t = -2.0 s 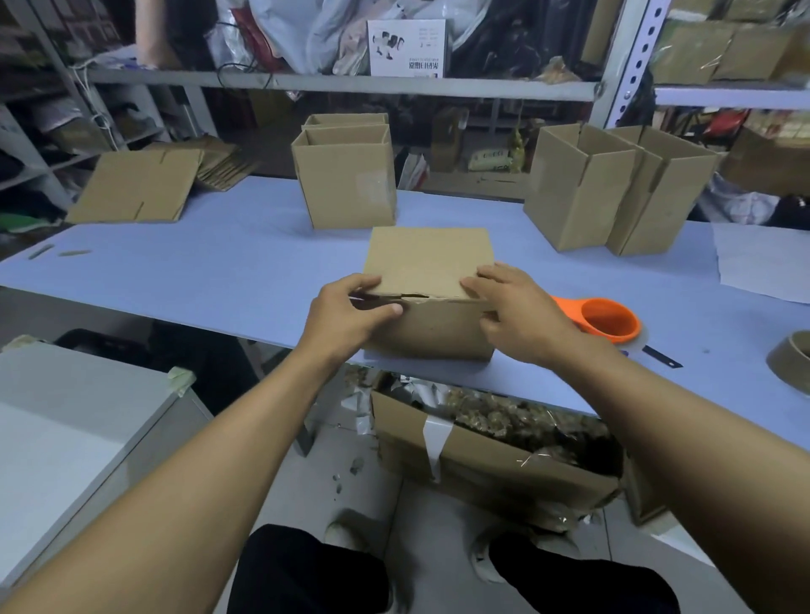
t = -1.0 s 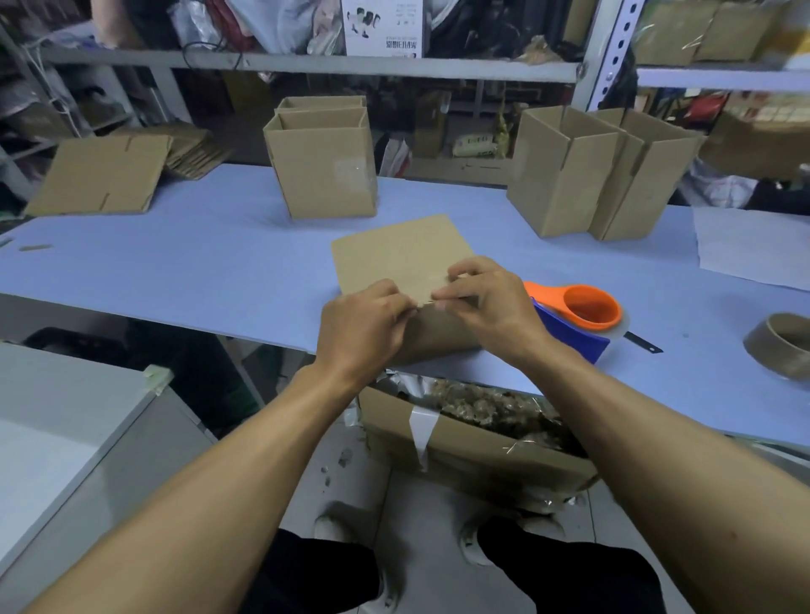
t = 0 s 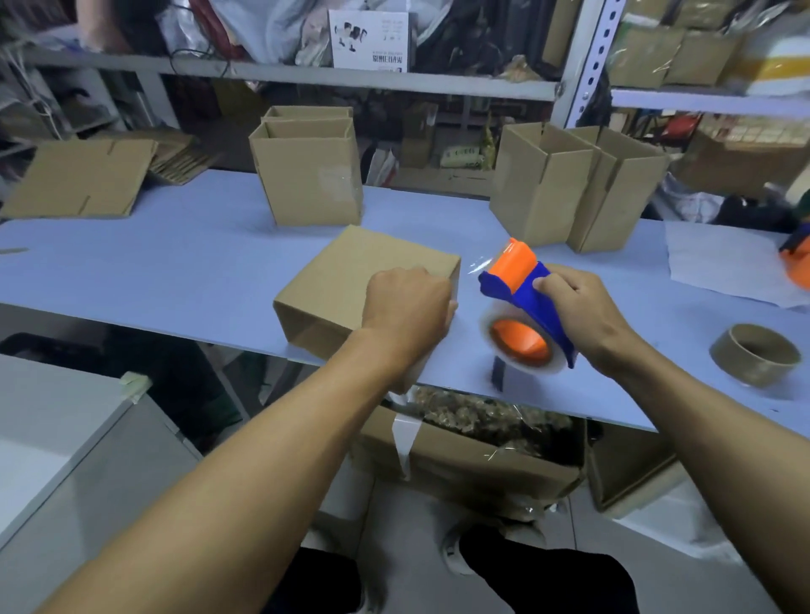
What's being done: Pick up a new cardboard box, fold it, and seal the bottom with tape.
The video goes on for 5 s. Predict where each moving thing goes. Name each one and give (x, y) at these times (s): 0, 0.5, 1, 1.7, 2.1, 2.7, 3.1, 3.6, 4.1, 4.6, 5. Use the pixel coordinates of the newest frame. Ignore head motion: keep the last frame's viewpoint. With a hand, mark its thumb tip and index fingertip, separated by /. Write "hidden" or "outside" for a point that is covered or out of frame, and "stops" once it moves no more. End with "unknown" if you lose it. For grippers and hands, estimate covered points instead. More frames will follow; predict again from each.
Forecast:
orange and blue tape dispenser: (523, 308) (516, 302) (513, 319) (490, 302) (490, 323) (495, 330) (493, 333) (495, 317) (497, 302) (502, 311) (501, 323)
short metal ruler: (499, 371) (481, 372) stops
left hand: (444, 306)/(422, 308) (467, 260)/(465, 262) (455, 256)/(454, 262) (460, 221)/(461, 227) (434, 256)/(430, 272) (415, 258)/(409, 268) (418, 261)/(405, 266) (415, 255)/(402, 268) (410, 251)/(394, 269) (421, 258)/(402, 270) (427, 265)/(395, 251)
right hand: (540, 281)/(546, 304) (522, 276)/(513, 291) (495, 268)/(500, 273) (487, 247)/(481, 230) (459, 289)/(469, 259) (452, 304)/(473, 262) (451, 307)/(478, 256) (461, 299)/(484, 247) (461, 289)/(476, 236) (473, 296)/(482, 243) (465, 306)/(478, 252)

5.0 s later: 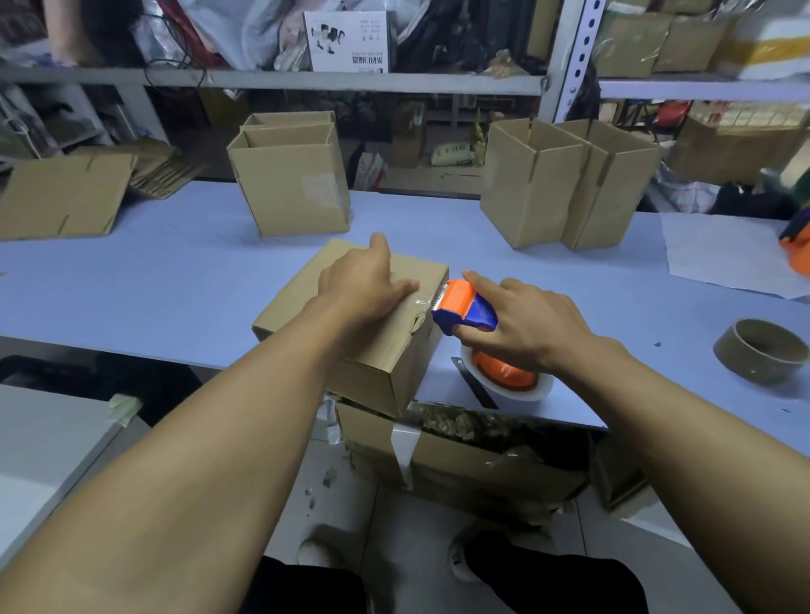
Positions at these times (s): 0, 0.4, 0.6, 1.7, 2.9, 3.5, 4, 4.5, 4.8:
orange and blue tape dispenser: (491, 338) (493, 337) (492, 339) (496, 341) (507, 308) (489, 304) (491, 334) (481, 331) (482, 332)
left hand: (414, 276)/(380, 261) (437, 315)/(439, 286) (436, 339)/(435, 281) (419, 322)/(415, 308) (409, 235)/(406, 229) (423, 268)/(427, 275) (383, 275)/(384, 288) (392, 278)/(350, 251) (371, 279)/(354, 262)
right hand: (455, 318)/(467, 259) (455, 318)/(468, 272) (452, 318)/(459, 274) (438, 326)/(457, 301) (467, 305)/(484, 255) (451, 288)/(463, 220) (445, 314)/(449, 258) (434, 315)/(438, 267) (437, 316)/(445, 262)

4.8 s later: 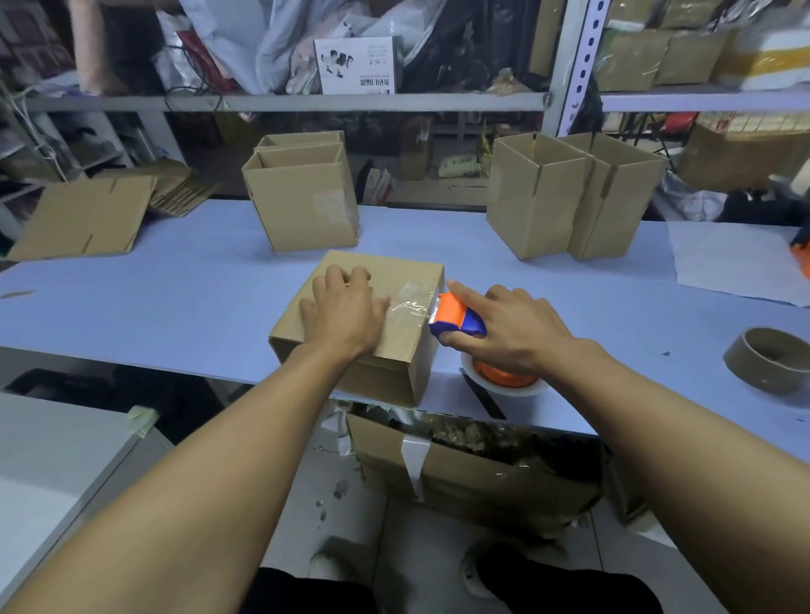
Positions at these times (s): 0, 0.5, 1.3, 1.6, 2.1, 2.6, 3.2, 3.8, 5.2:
small brown cardboard box: (359, 324) (360, 325) (363, 322) (362, 319) (363, 317) (361, 318) (372, 308) (351, 314) (344, 309)
orange and blue tape dispenser: (489, 344) (488, 345) (490, 354) (492, 353) (497, 356) (494, 360) (527, 332) (533, 336) (533, 336)
left hand: (380, 293)/(363, 276) (422, 344)/(414, 292) (420, 355)/(413, 302) (431, 310)/(419, 276) (426, 323)/(420, 270) (422, 313)/(420, 272) (361, 335)/(407, 291) (359, 330)/(362, 317) (354, 340)/(348, 282)
right hand: (445, 329)/(452, 275) (442, 332)/(452, 278) (436, 345)/(459, 320) (432, 342)/(456, 323) (431, 345)/(453, 334) (426, 347)/(456, 342) (497, 349)/(490, 294) (372, 321)/(376, 324) (372, 347)/(368, 289)

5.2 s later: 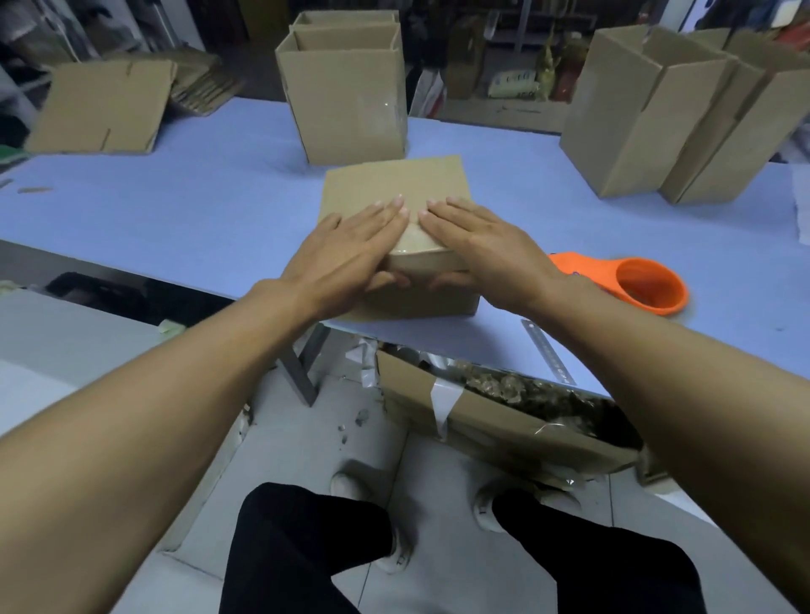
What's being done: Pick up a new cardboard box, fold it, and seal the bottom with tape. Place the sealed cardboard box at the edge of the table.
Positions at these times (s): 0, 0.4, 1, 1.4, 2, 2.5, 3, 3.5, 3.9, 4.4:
small brown cardboard box: (399, 237) (399, 237) (398, 235) (406, 227) (412, 142) (408, 229) (440, 177) (482, 97) (475, 78) (477, 75)
left hand: (405, 275)/(402, 204) (391, 272)/(391, 214) (394, 226)/(401, 208) (406, 153)/(407, 146) (342, 187)/(320, 156) (334, 253)/(324, 221) (376, 205)/(371, 183) (433, 128)/(431, 117) (435, 108)/(415, 86) (446, 133)/(434, 121)
right hand: (425, 285)/(424, 215) (427, 264)/(428, 216) (422, 295)/(416, 197) (459, 284)/(433, 163) (477, 185)/(545, 91) (469, 276)/(466, 243) (495, 220)/(499, 224) (520, 139)/(526, 150) (508, 110)/(513, 121) (523, 155)/(537, 138)

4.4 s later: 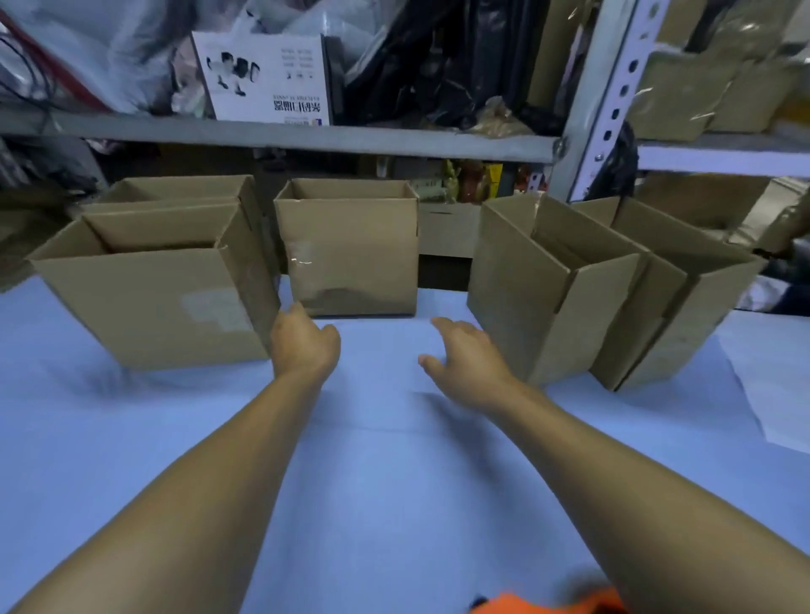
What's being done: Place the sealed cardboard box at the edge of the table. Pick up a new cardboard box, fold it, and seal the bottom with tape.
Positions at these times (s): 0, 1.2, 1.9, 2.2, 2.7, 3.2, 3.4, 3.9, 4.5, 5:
small brown cardboard box: (552, 286) (552, 286) (555, 284) (564, 304) (223, 582) outside outside outside outside outside
left hand: (319, 326)/(305, 305) (553, 390)/(530, 354) (561, 351)/(524, 314) (540, 329)/(524, 312) outside outside outside outside outside outside
right hand: (423, 353)/(438, 322) (625, 400)/(609, 352) (589, 335)/(593, 312) (594, 332)/(607, 348) outside/(346, 454) outside outside outside outside outside

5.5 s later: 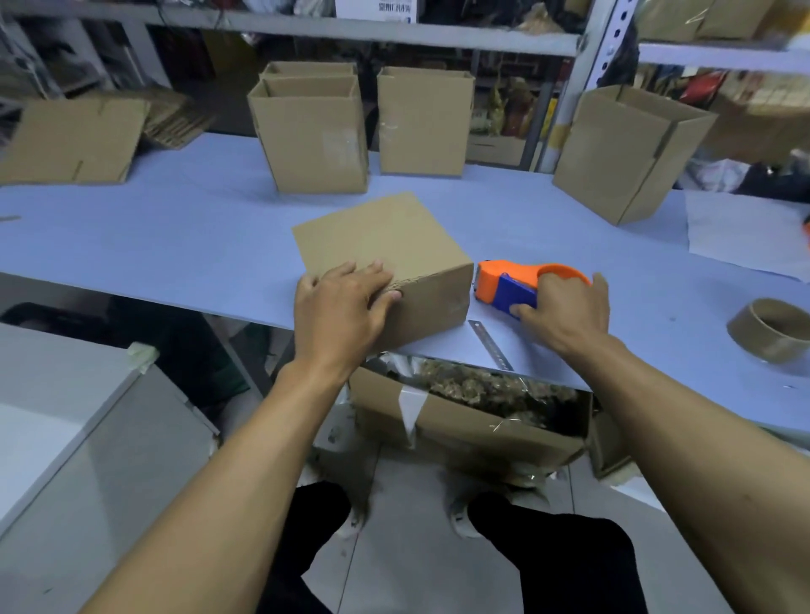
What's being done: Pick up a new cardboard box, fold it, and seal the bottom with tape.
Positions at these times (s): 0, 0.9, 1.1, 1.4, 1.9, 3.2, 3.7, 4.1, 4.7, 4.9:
orange and blue tape dispenser: (532, 290) (462, 252) (464, 251) (465, 264) (473, 280) (466, 288) (463, 289) (501, 309) (484, 307) (486, 306)
small brown cardboard box: (383, 270) (362, 284) (362, 284) (362, 284) (362, 284) (349, 268) (351, 264) stops
left hand: (397, 290)/(395, 275) (414, 169)/(417, 209) (437, 177)/(431, 203) (450, 189)/(450, 200) (424, 214)/(425, 223) (415, 222)/(392, 221) (419, 267)/(431, 225) (417, 269)/(424, 222) (434, 245)/(426, 250) (422, 253)/(418, 255)
right hand: (521, 304)/(547, 309) (455, 276)/(466, 236) (463, 272)/(473, 241) (468, 274)/(473, 220) (453, 254)/(471, 205) (448, 265)/(459, 223) (432, 252)/(452, 222) (463, 275)/(475, 239) (437, 273)/(449, 247) (438, 275)/(448, 251)

